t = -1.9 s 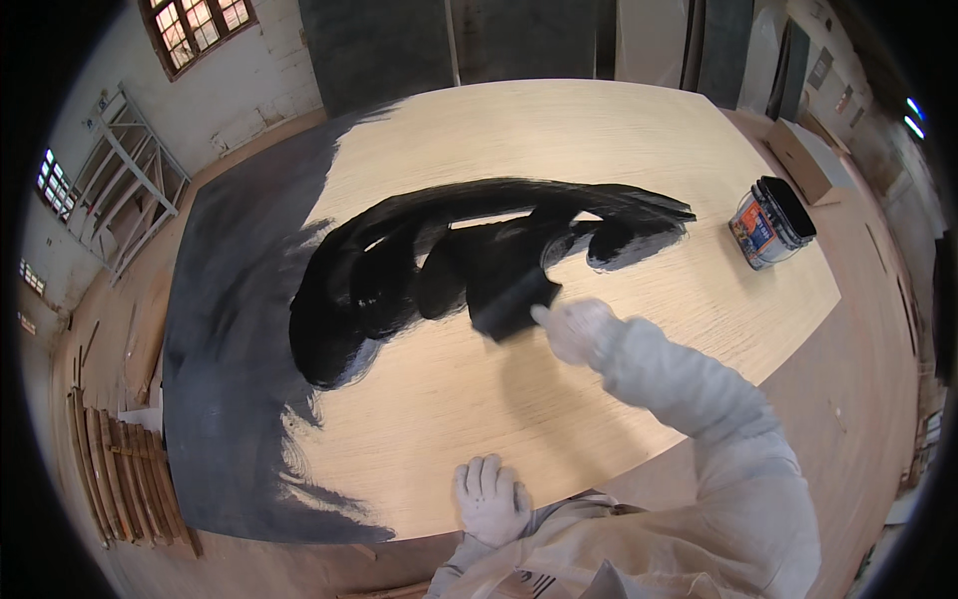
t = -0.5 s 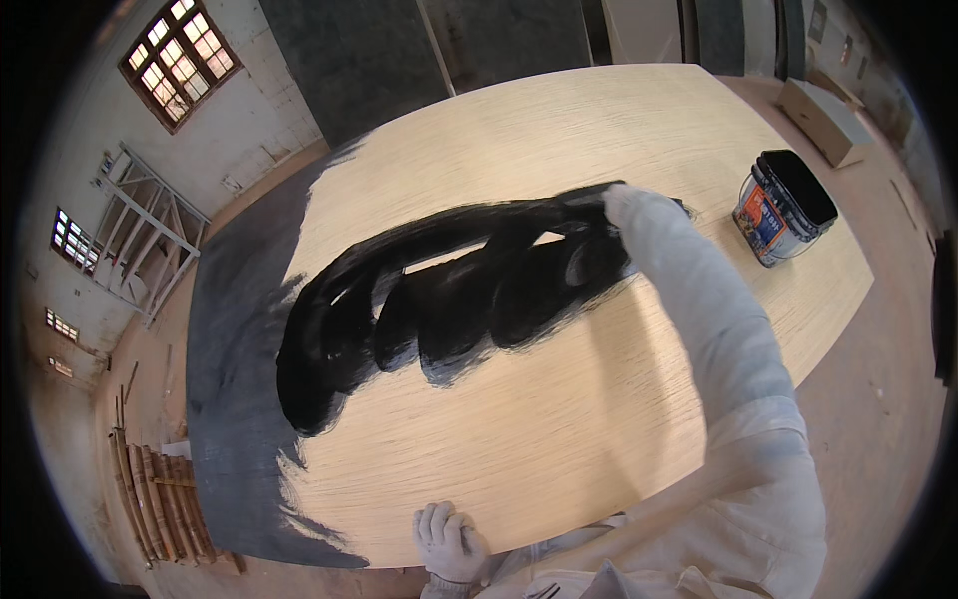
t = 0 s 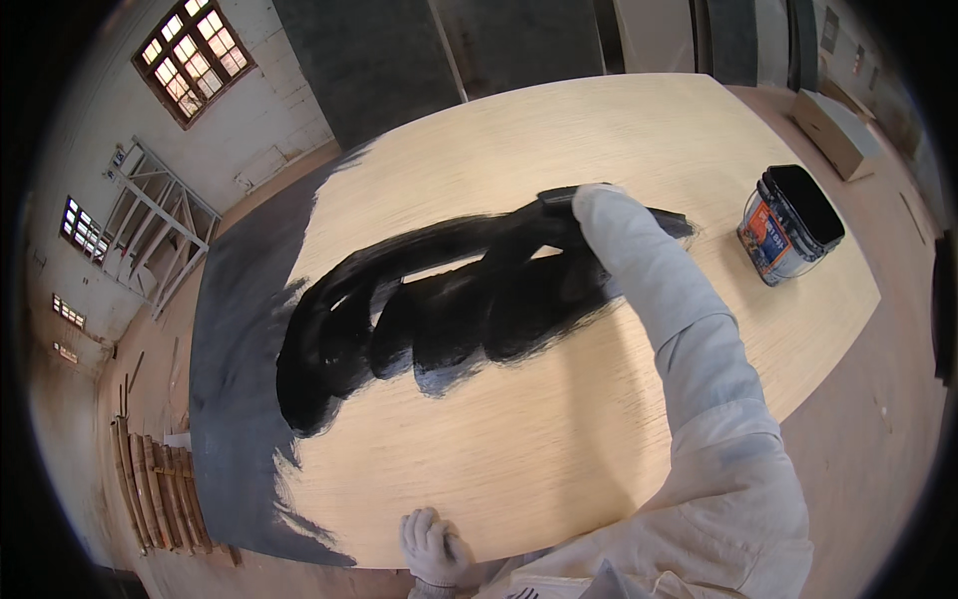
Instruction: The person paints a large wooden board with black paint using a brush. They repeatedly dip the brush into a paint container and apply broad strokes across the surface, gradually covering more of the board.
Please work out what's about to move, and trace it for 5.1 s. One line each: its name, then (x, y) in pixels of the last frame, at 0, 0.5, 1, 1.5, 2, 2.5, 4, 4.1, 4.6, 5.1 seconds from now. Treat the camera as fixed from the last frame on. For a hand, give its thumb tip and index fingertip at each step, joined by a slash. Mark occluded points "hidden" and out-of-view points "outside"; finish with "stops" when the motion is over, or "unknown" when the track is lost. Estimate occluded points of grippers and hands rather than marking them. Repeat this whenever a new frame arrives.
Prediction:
wide black paint brush: (561, 202) (658, 200) (622, 199) (665, 218) (635, 198) (490, 217) (380, 290) (357, 308) (332, 288) (320, 274)
left hand: (449, 535)/(445, 525) (449, 534)/(443, 525) (450, 536)/(441, 526) (449, 537)/(439, 527) (451, 538)/(443, 530) (452, 532)/(446, 524) (456, 539)/(448, 525) (455, 540)/(447, 526) (462, 540)/(451, 525) (470, 538)/(463, 527)
right hand: (580, 214)/(580, 211) (646, 227)/(639, 208) (647, 221)/(641, 204) (683, 225)/(677, 213) (657, 208)/(649, 199) (504, 237)/(503, 236) (404, 299)/(397, 277) (382, 322)/(375, 301) (348, 288)/(342, 278) (334, 273)/(339, 267)

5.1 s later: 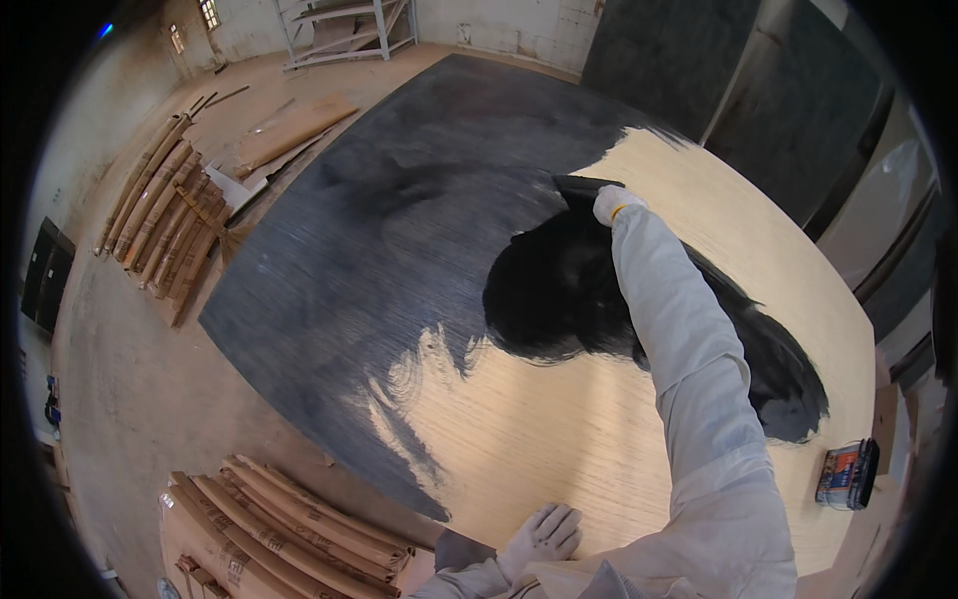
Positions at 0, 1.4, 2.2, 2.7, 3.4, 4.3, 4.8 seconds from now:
wide black paint brush: (585, 192) (663, 224) (646, 206) (579, 192) (706, 286) (692, 251) (717, 271)
left hand: (570, 544)/(575, 532) (571, 551)/(578, 528) (567, 552)/(572, 538) (572, 549)/(580, 532) (559, 541)/(570, 528) (551, 539)/(563, 532) (560, 538)/(568, 530)
right hand: (604, 207)/(604, 204) (682, 240)/(680, 238) (662, 221)/(663, 217) (611, 211)/(599, 194) (724, 305)/(718, 291) (684, 272)/(681, 272) (695, 276)/(691, 267)

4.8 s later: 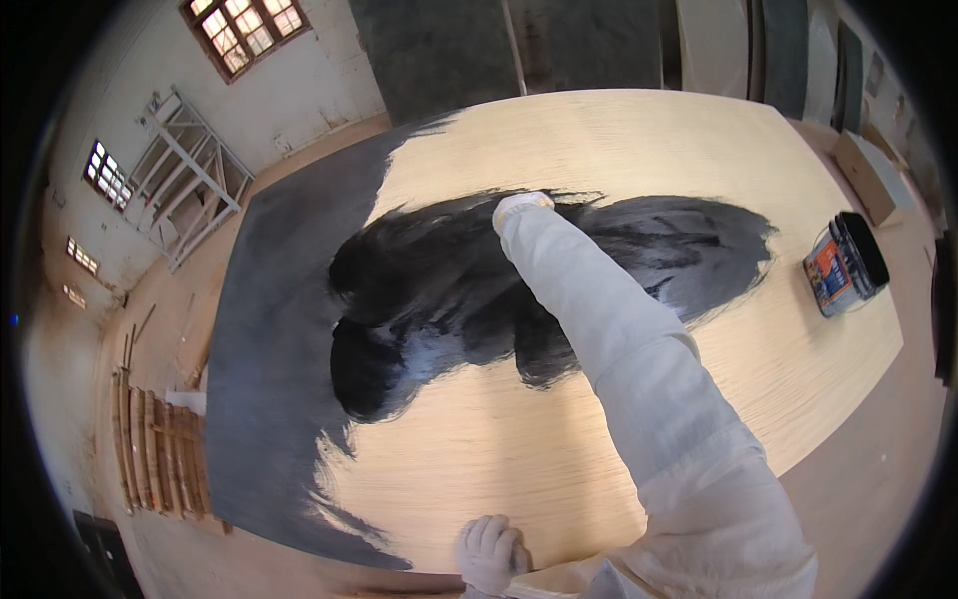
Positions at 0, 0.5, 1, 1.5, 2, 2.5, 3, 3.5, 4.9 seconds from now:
wide black paint brush: (535, 209) (573, 206) (609, 204) (581, 207) (581, 209) (636, 199) (675, 206) (386, 379) (392, 383)
left hand: (521, 540)/(517, 532) (515, 534)/(515, 530) (513, 540)/(513, 528) (513, 540)/(510, 533) (507, 545)/(506, 537) (502, 536)/(503, 527) (508, 532)/(508, 524) (518, 532)/(511, 524) (543, 533)/(530, 518)
right hand: (512, 232)/(509, 225) (537, 209)/(541, 206) (620, 224)/(622, 227) (589, 227)/(589, 228) (590, 235)/(588, 234) (651, 217)/(646, 217) (697, 211)/(690, 206) (420, 365)/(413, 359) (428, 387)/(410, 364)

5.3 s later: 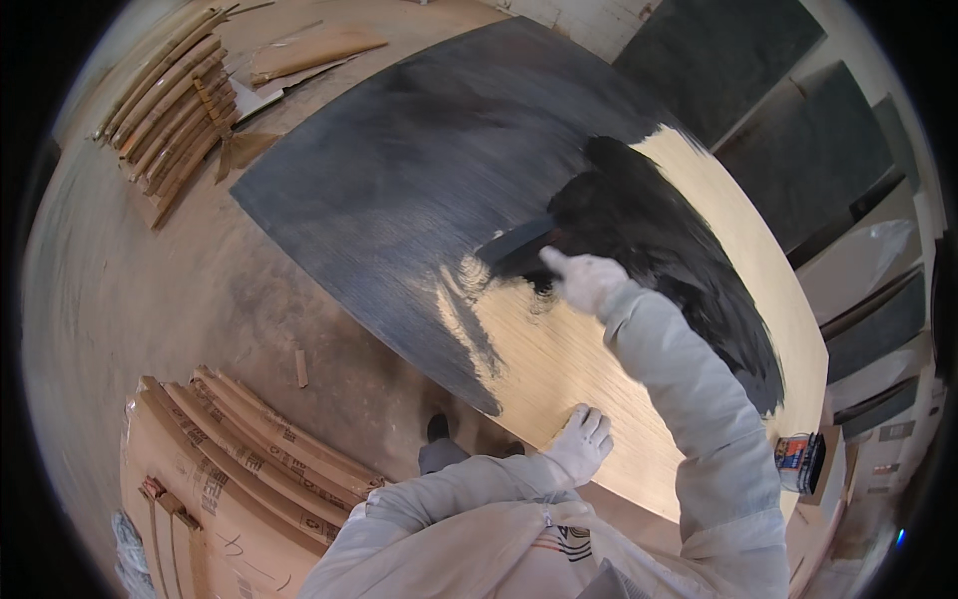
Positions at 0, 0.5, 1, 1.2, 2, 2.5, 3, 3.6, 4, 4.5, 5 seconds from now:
wide black paint brush: (521, 250) (500, 261) (462, 284) (449, 297) (485, 339) (451, 292) (480, 349) (496, 328) (518, 277) (530, 260) (570, 285)
left hand: (600, 453)/(600, 436) (599, 453)/(596, 438) (598, 451)/(597, 434) (599, 451)/(597, 434) (607, 445)/(605, 429) (605, 440)/(607, 435) (598, 454)/(605, 433) (604, 458)/(611, 433) (604, 465)/(615, 437) stops
right hand: (556, 284)/(543, 254) (546, 285)/(535, 253) (528, 296)/(499, 269) (519, 304)/(478, 290) (551, 297)/(513, 318) (518, 253)/(473, 267) (540, 322)/(507, 319) (564, 292)/(524, 303) (578, 282)/(542, 276) (578, 272)/(561, 259) (611, 307)/(594, 290)

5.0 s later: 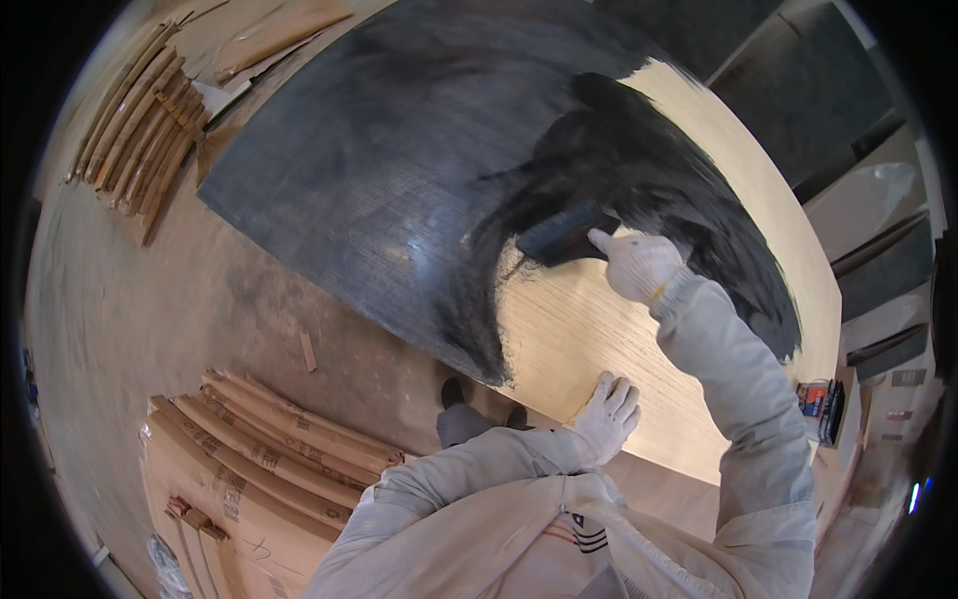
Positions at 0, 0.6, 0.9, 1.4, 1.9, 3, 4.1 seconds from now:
wide black paint brush: (569, 235) (533, 243) (529, 271) (515, 321) (558, 275) (560, 228) (597, 232)
right hand: (616, 256)/(596, 238) (577, 256)/(555, 249) (573, 278)/(547, 271) (582, 315)/(550, 305) (602, 308)/(593, 287) (620, 241)/(582, 223) (626, 258)/(606, 244)

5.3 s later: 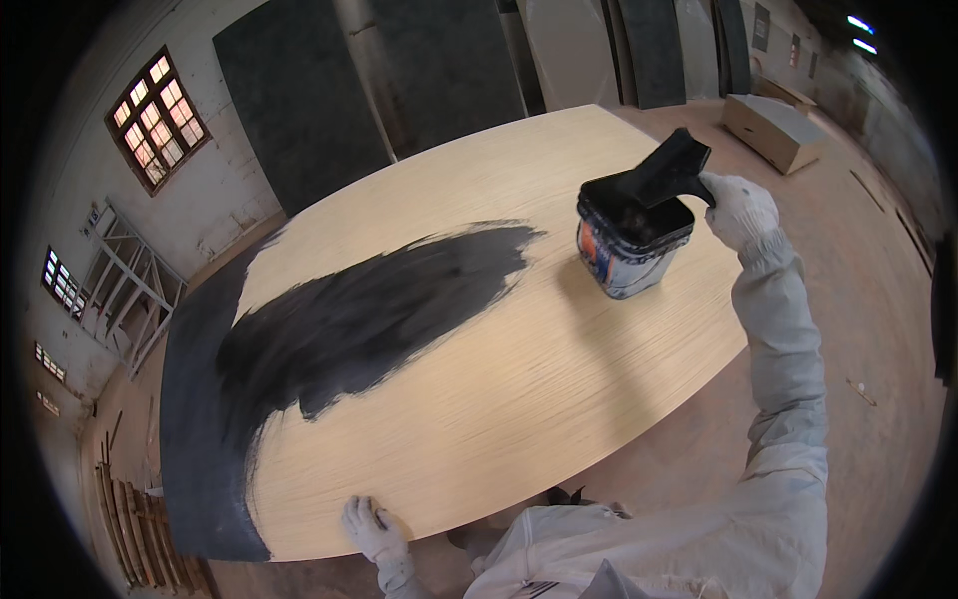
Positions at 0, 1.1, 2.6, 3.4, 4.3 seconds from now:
wide black paint brush: (671, 171) (632, 201) (277, 456) (530, 311) (409, 457)
left hand: (379, 515)/(366, 502) (399, 500)/(388, 488) outside (398, 592)/(391, 582) outside/(390, 593)
right hand: (714, 208)/(699, 186) (666, 196)/(649, 185) (284, 470)/(298, 462) (562, 312)/(566, 306) (444, 467)/(443, 448)

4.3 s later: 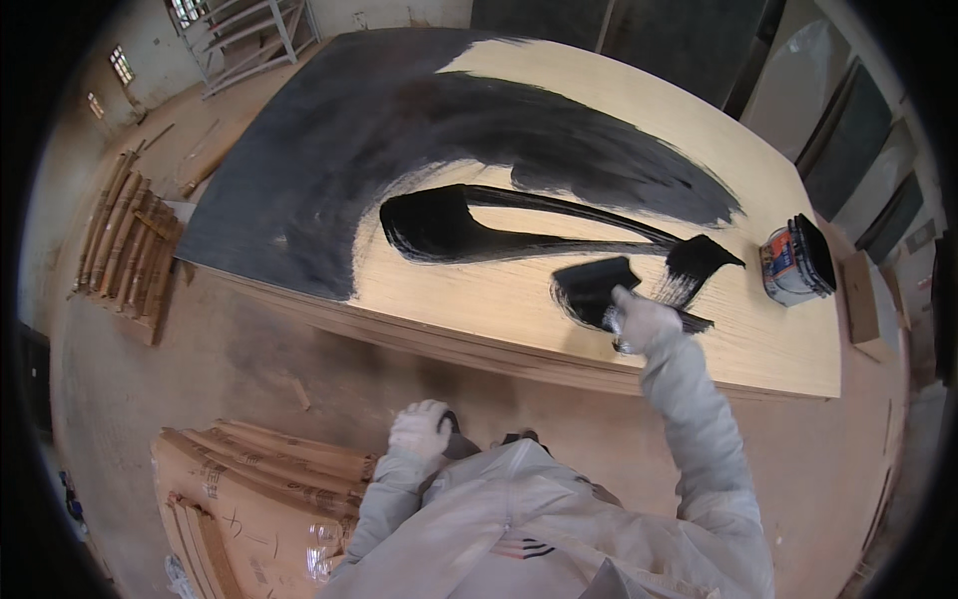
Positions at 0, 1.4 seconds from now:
wide black paint brush: (596, 285) (426, 280)
left hand: (445, 421)/(443, 408) (400, 418)/(399, 417)
right hand: (631, 312)/(627, 297) (453, 315)/(457, 292)

